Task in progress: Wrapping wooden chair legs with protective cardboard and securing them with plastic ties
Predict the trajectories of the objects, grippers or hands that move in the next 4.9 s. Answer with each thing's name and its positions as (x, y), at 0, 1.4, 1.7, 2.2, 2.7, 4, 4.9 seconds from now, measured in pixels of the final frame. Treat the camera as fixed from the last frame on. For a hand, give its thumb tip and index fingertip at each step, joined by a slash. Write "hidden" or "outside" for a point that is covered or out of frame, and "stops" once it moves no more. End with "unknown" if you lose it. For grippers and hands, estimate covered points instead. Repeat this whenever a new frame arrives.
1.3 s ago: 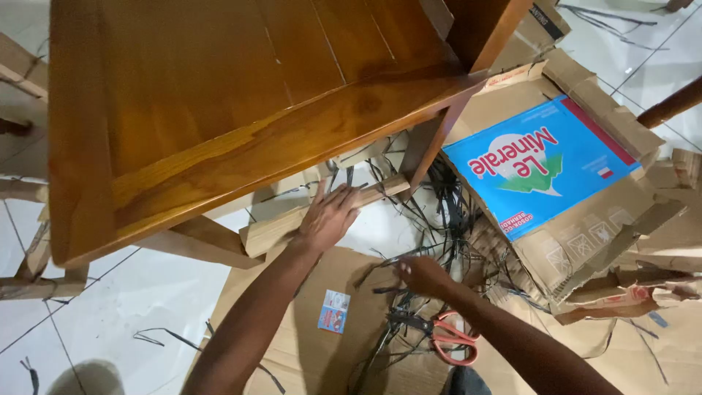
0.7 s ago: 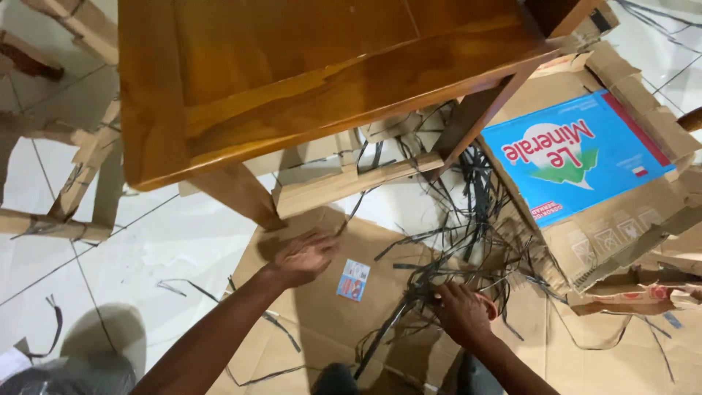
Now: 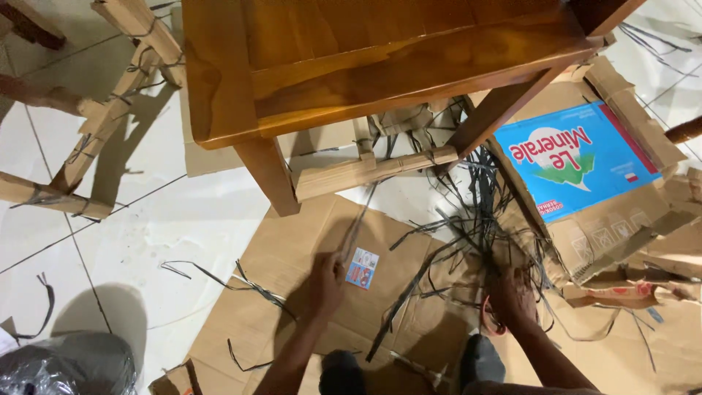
red-handled scissors: (493, 307) (539, 343) (539, 343) hidden hidden hidden hidden
short black plastic tie: (267, 295) (267, 295) (267, 295) (267, 295) (284, 318) (383, 178) (352, 188)
long black plastic strip: (358, 223) (398, 195) stops
left hand: (338, 267)/(342, 257) (364, 317)/(364, 307) (336, 323)/(329, 307) (293, 332)/(280, 327) (303, 338)/(301, 342) (346, 181)/(345, 160) (339, 187)/(339, 168)
right hand: (497, 285)/(504, 273) (509, 209)/(507, 200) (464, 200)/(453, 203) (374, 269)/(370, 266) (264, 320)/(286, 319) (396, 187)/(391, 183) (350, 189)/(356, 187)

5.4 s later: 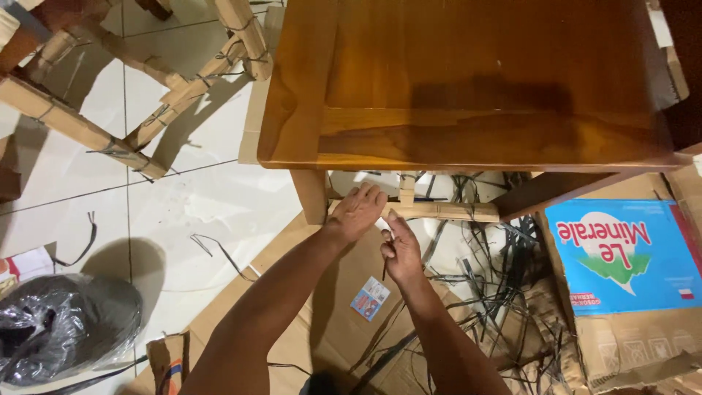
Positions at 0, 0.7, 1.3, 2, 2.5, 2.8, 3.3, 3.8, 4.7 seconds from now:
short black plastic tie: (386, 250) (379, 243) (377, 243) (377, 236) (375, 233) (378, 229) (381, 223) (382, 221) (365, 206)
left hand: (366, 206)/(367, 201) (380, 225)/(375, 205) (381, 206)/(375, 206) (380, 208)/(374, 207) (379, 205)/(378, 200) (379, 203)/(377, 206) (380, 204)/(377, 209) (382, 214)/(387, 210) (363, 197)/(364, 197)
right hand: (387, 214)/(390, 217) (386, 209)/(391, 220) (386, 207)/(389, 218) (396, 220)/(393, 225) (388, 210)/(385, 215) (386, 221)/(384, 223) (384, 228)/(383, 224) (382, 227)/(380, 227) (364, 232)/(360, 234)

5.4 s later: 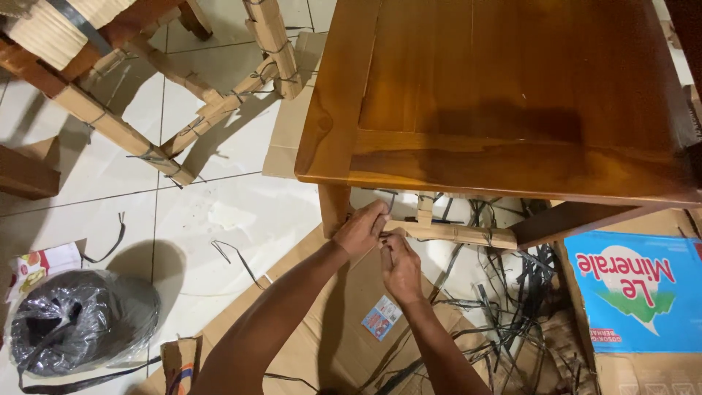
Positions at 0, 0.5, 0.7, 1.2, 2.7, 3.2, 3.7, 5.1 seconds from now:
left hand: (385, 217)/(383, 217) (389, 229)/(390, 226) (388, 231)/(388, 226) (381, 227)/(385, 223) (387, 225)/(389, 226) (382, 216)/(382, 222) (384, 233)/(377, 235) (382, 223)/(386, 224)
right hand: (385, 245)/(382, 248) (388, 241)/(385, 239) (395, 241)/(389, 238) (394, 232)/(400, 232) (389, 235)/(388, 239) (383, 244)/(378, 247) stops

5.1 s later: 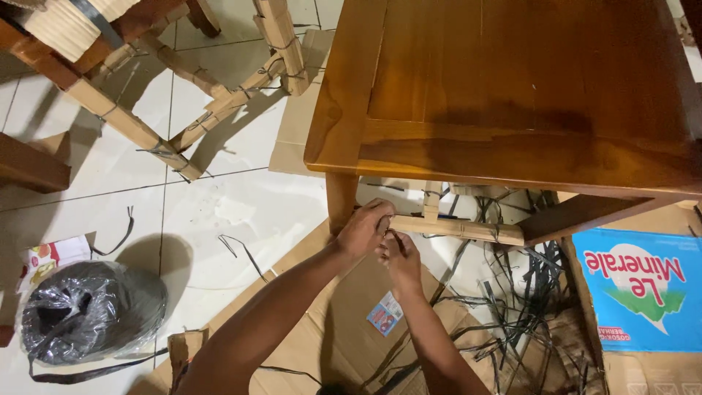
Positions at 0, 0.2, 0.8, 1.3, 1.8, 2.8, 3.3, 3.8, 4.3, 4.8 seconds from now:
right hand: (388, 239)/(386, 238) (388, 235)/(384, 236) (388, 240)/(387, 238) (392, 247)/(389, 244) (393, 247)/(390, 243) (401, 245)/(395, 232) (386, 233)/(384, 234) (392, 232)/(386, 231) (397, 223)/(401, 225) (396, 226)/(397, 223)

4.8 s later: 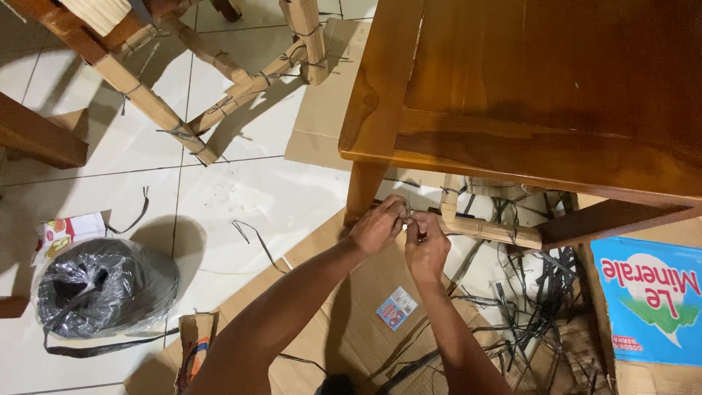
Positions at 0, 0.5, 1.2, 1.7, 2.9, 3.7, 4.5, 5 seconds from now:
right hand: (413, 221)/(415, 218) (407, 225)/(405, 223) (409, 222)/(406, 221) (410, 221)/(406, 222) (409, 221)/(408, 222) (413, 231)/(408, 232) (406, 236)/(403, 242) (407, 235)/(406, 245)

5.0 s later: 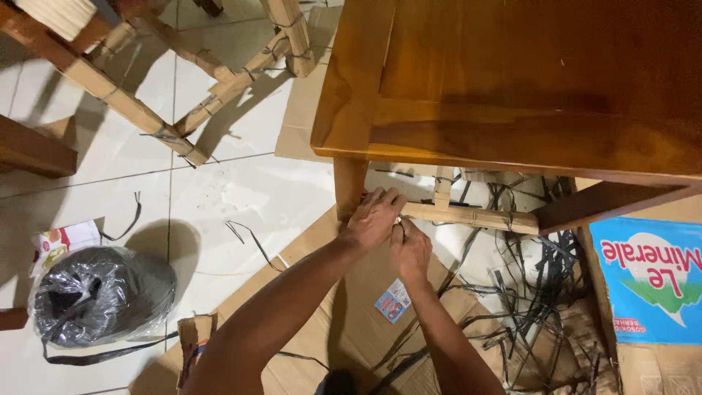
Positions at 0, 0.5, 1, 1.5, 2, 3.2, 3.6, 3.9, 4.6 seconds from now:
thin black plastic tie: hidden hidden (391, 258) (387, 270) (386, 290) hidden hidden (527, 309) (473, 275)
left hand: (394, 219)/(397, 210) (390, 235)/(400, 219) (385, 262)/(383, 254) (388, 272)/(376, 276) (388, 283)/(382, 283) (470, 296)/(470, 286) (466, 287)/(469, 280) (504, 296)/(508, 293) (446, 262)/(439, 259)
right hand: (399, 227)/(399, 237) (427, 241)/(427, 229) (410, 264)/(407, 252) (360, 321)/(353, 309) (358, 362)/(352, 346) outside outside (561, 354)/(556, 351) (510, 283)/(505, 291)

